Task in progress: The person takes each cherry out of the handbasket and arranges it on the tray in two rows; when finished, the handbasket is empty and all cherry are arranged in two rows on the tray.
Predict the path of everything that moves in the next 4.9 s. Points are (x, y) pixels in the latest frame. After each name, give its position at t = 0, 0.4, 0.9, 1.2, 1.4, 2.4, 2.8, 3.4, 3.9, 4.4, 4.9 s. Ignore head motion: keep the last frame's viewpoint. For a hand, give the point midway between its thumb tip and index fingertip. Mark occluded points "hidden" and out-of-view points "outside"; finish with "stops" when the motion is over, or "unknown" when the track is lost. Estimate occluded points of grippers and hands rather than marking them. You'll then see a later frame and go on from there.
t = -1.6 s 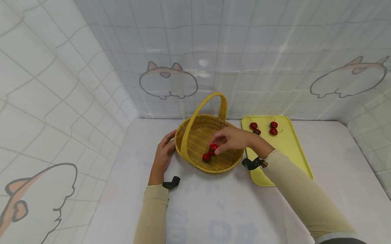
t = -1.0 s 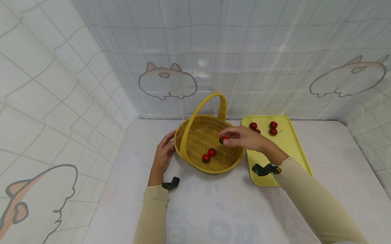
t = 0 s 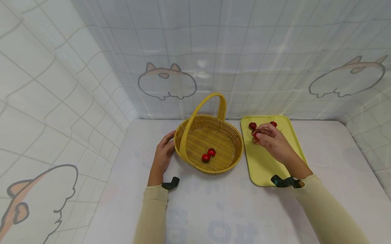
red cherry: (257, 134) (268, 133) (275, 137) stops
right hand: (254, 132) (264, 132) (271, 138) (272, 139) (271, 138) (270, 138) (271, 138) (272, 137) (274, 136) (275, 132) (258, 126)

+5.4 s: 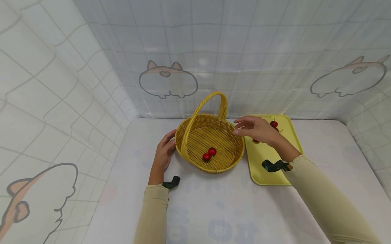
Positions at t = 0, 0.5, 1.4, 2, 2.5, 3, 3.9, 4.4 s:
red cherry: (206, 157) (206, 157) (206, 157) (206, 157) (206, 157) (205, 153) (210, 138) (218, 132)
right hand: (230, 127) (211, 135) (201, 154) (200, 159) (201, 159) (201, 156) (203, 140) (211, 132)

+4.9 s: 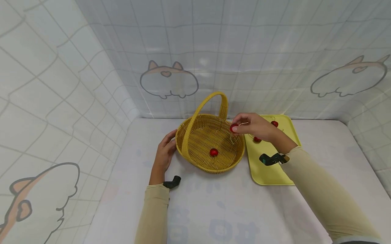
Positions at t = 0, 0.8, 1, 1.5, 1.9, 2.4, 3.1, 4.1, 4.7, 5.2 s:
red cherry: (234, 128) (256, 131) (258, 132) (264, 137) (266, 140) (264, 143) (261, 145) stops
right hand: (228, 128) (251, 132) (254, 132) (256, 139) (258, 142) (258, 144) stops

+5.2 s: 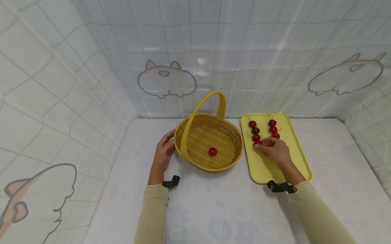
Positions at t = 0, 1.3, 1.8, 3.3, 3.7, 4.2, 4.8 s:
right hand: (254, 145) (253, 135) (230, 129) (202, 147) (202, 148) (203, 151) (205, 153)

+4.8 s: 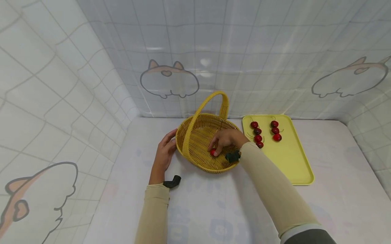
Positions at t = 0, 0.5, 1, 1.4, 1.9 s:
red cherry: (213, 152) (213, 152) (214, 147) (218, 138) (229, 127)
right hand: (207, 154) (207, 154) (207, 149) (211, 140) (220, 129)

